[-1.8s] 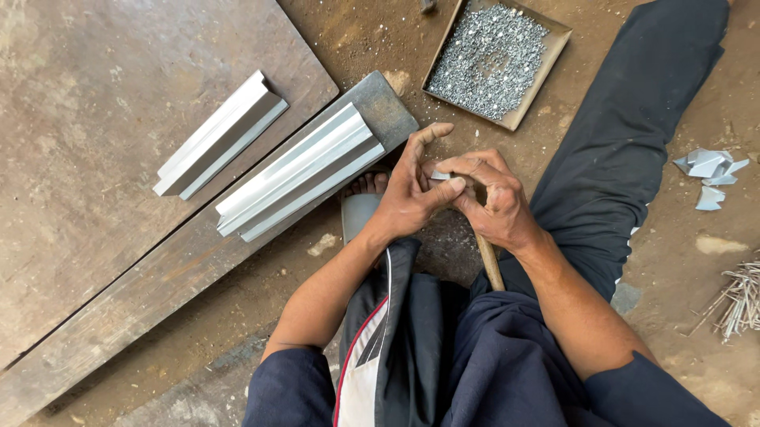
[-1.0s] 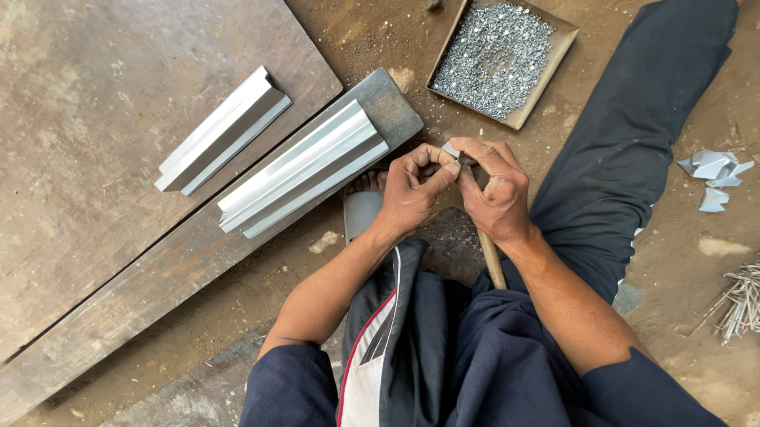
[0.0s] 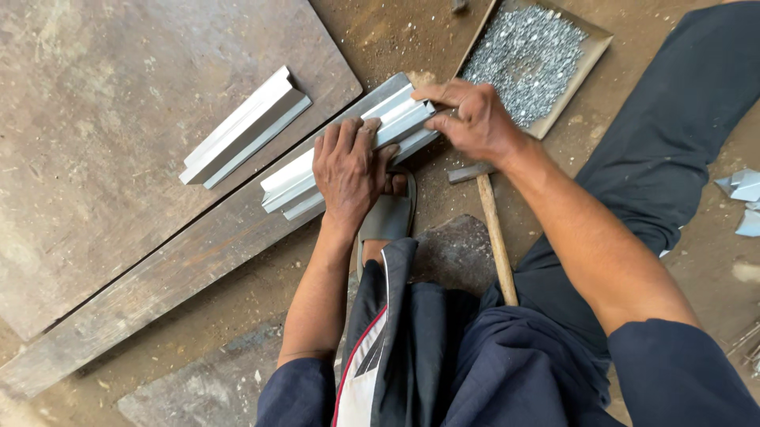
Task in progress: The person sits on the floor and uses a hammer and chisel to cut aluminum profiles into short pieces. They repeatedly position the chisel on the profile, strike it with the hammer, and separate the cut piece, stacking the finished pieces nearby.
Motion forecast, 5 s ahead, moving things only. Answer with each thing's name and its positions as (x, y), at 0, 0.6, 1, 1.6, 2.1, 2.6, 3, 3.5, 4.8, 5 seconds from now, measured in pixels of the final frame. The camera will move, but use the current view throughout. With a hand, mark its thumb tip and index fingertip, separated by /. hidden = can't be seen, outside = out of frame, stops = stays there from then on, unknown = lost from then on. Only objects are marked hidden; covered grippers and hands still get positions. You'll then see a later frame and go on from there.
wooden-handled metal hammer: (492, 219) (492, 219) (492, 219) (509, 212) (520, 123) (513, 199) (485, 218) stops
folded aluminum profile: (349, 152) (348, 152) (346, 154) (354, 135) (354, 138) (352, 137) (350, 140) (347, 142) (322, 116) (330, 123)
left hand: (395, 146)/(374, 118) (393, 145)/(376, 119) (395, 145)/(377, 118) (433, 105)/(428, 63) (424, 100)/(421, 61) (424, 101)/(427, 60) (427, 104)/(435, 76) (441, 100)/(434, 75) (409, 29)/(423, 45) (418, 47)/(429, 63)
right hand: (423, 125)/(414, 99) (429, 120)/(417, 102) (422, 137)/(422, 103) (486, 216)/(495, 225) (488, 135)/(501, 157) (486, 203)/(499, 218) (507, 111)/(512, 96) (520, 66)/(525, 86) (417, 88)/(418, 71) (465, 128)/(471, 112)

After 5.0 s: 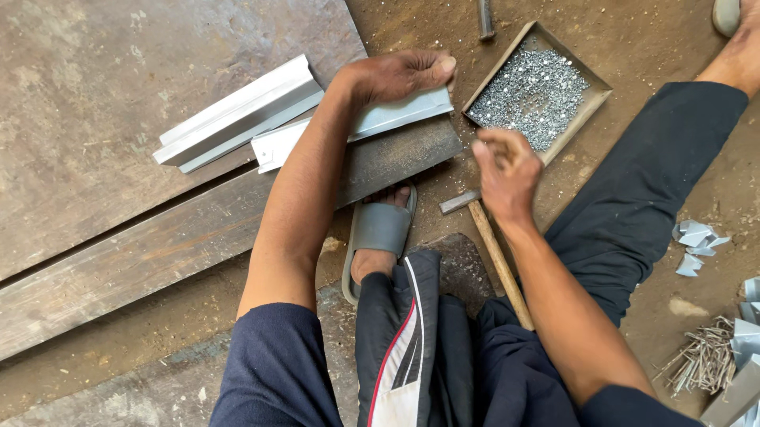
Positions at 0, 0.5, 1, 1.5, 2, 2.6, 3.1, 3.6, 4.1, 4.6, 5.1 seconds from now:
wooden-handled metal hammer: (492, 243) (501, 232) (487, 157) (511, 152) (525, 126) (565, 134) (563, 215) (536, 164) (504, 231) stops
folded aluminum profile: (354, 123) (354, 126) (354, 122) (352, 120) (352, 116) (350, 117) (384, 187) (393, 179) stops
left hand: (454, 67)/(451, 84) (448, 67)/(444, 64) (456, 63)/(453, 60) (454, 57)/(453, 68) (452, 55)/(448, 55) (439, 80)/(444, 66) (436, 169)/(457, 137) (423, 172)/(451, 139) stops
right hand: (475, 151)/(481, 137) (499, 250)/(494, 265) (498, 191)/(491, 199) (517, 196)/(500, 215) (529, 170)/(517, 202) (544, 181)/(524, 213) (527, 248)/(526, 269) (508, 175)/(519, 202) (483, 234)/(497, 250) (510, 121)/(510, 131) (512, 135)/(514, 129)

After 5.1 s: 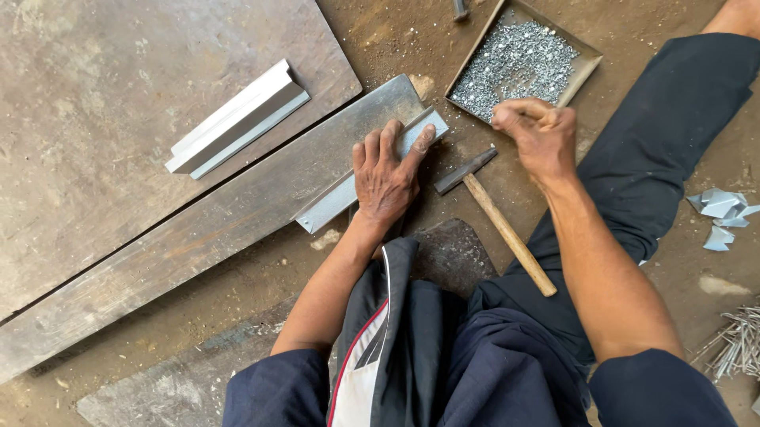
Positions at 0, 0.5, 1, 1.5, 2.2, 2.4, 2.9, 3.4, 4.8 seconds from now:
wooden-handled metal hammer: (495, 217) (495, 217) (495, 217) (495, 217) (503, 218) (486, 173) (476, 174) (493, 165) (511, 177)
folded aluminum profile: (372, 171) (377, 190) (370, 174) (368, 171) (367, 168) stops
left hand: (410, 159)/(431, 125) (420, 184)/(443, 156) (408, 166)/(428, 130) (430, 158)/(428, 105) (429, 150)/(433, 105) (429, 149)/(434, 98) (430, 148)/(434, 94) (433, 148)/(435, 85) (427, 143)/(429, 84)
right hand: (496, 115)/(497, 108) (438, 132)/(436, 126) (437, 132)/(435, 114) (435, 132)/(439, 106) (502, 227)/(504, 246) (502, 203)/(501, 220) (494, 201)/(497, 216) (501, 204)/(500, 217) (501, 201)/(501, 226)

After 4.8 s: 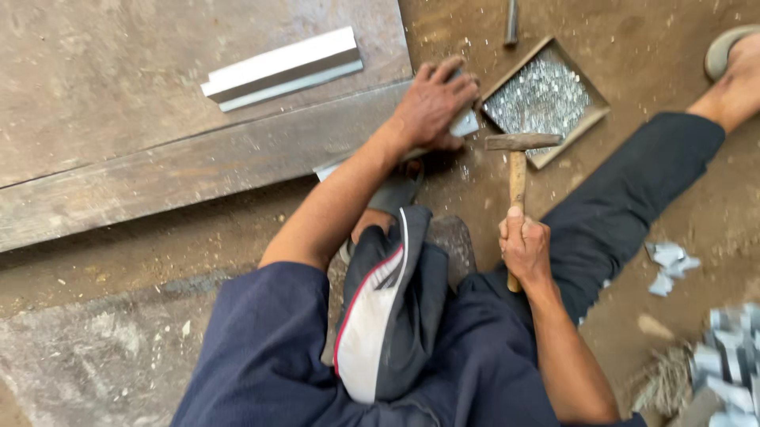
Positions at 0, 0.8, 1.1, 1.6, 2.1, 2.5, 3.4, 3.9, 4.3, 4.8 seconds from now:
wooden-handled metal hammer: (518, 192) (498, 231) (496, 237) (492, 249) stops
folded aluminum profile: (398, 146) (475, 177) (750, 215) outside outside outside hidden hidden hidden hidden
folded aluminum profile: (281, 68) (281, 68) (281, 68) (281, 68) (281, 68) (281, 68) (281, 68) (281, 61) (251, 27) outside
left hand: (458, 142)/(476, 90) (486, 176)/(542, 118) outside (464, 251)/(480, 222) (430, 218)/(449, 191) (427, 227)/(445, 200) (386, 113)/(381, 78) (324, 72)/(324, 12) (289, 45)/outside (322, 44)/outside
right hand: (508, 208)/(501, 231) (478, 233)/(498, 227) (564, 277)/(659, 249) (690, 425)/(689, 426) outside outside (508, 217)/(513, 228) (502, 215)/(500, 211) (503, 214)/(500, 211) (501, 205)/(501, 189)

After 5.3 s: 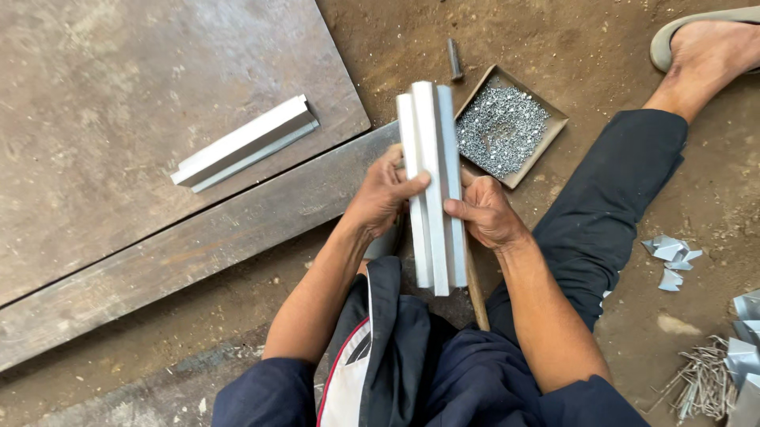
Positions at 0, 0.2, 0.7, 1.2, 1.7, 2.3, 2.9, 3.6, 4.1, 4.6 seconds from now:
folded aluminum profile: (431, 187) (449, 200) (460, 188) (304, 201) (298, 196) stops
small sheet-metal end cap: (671, 280) (671, 280) (671, 280) (671, 280) (665, 288) (458, 214) (443, 216) (450, 224) (449, 220) (441, 217)
left hand: (429, 175)/(423, 143) (446, 197)/(441, 168) (457, 204)/(437, 146) (337, 204)/(338, 168) (367, 221)/(369, 205) (447, 224)/(453, 204) (454, 217)/(450, 165) (458, 225)/(451, 170) (455, 222)/(447, 168) (442, 205)/(444, 167)
right hand: (444, 205)/(431, 178) (450, 221)/(437, 193) (434, 222)/(446, 193) (673, 285)/(682, 288) (660, 284)/(661, 283) (467, 217)/(479, 214) (445, 230)/(444, 208) (451, 231)/(448, 210) (441, 230)/(444, 207) (438, 229)/(447, 206)

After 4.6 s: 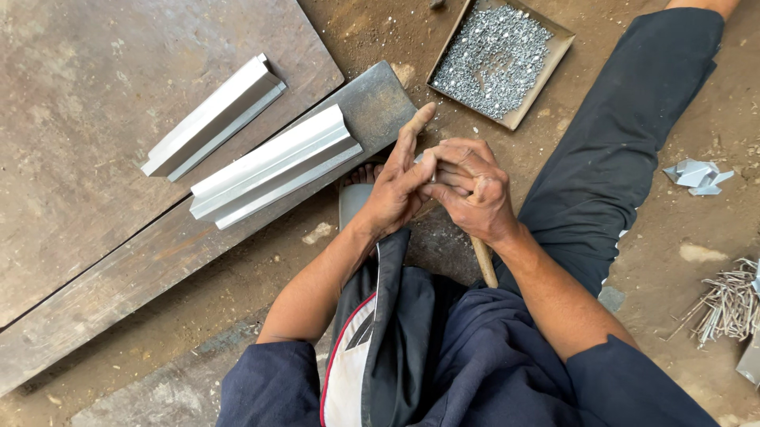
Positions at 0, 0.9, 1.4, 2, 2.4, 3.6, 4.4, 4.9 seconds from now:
wooden-handled metal hammer: (480, 249) (480, 249) (480, 249) (480, 249) (469, 210) stops
folded aluminum profile: (275, 166) (275, 166) (324, 143) (328, 147) (331, 142) (329, 131) (328, 131) (322, 125)
small sheet-metal end cap: (430, 170) (444, 141) (412, 98) hidden hidden hidden hidden hidden
left hand: (429, 157)/(429, 112) (423, 169)/(407, 141) (372, 143)/(353, 112) (382, 135)/(365, 105) (403, 130)/(399, 78) (402, 96)/(410, 71) (411, 90)/(408, 70) (401, 77)/(399, 59)
right hand: (427, 184)/(434, 158) (443, 158)/(447, 125) (414, 117)/(406, 84) (399, 139)/(401, 104) (450, 201)/(465, 204) (483, 136)/(488, 125) (521, 69)/(530, 98) (513, 90)/(506, 101)

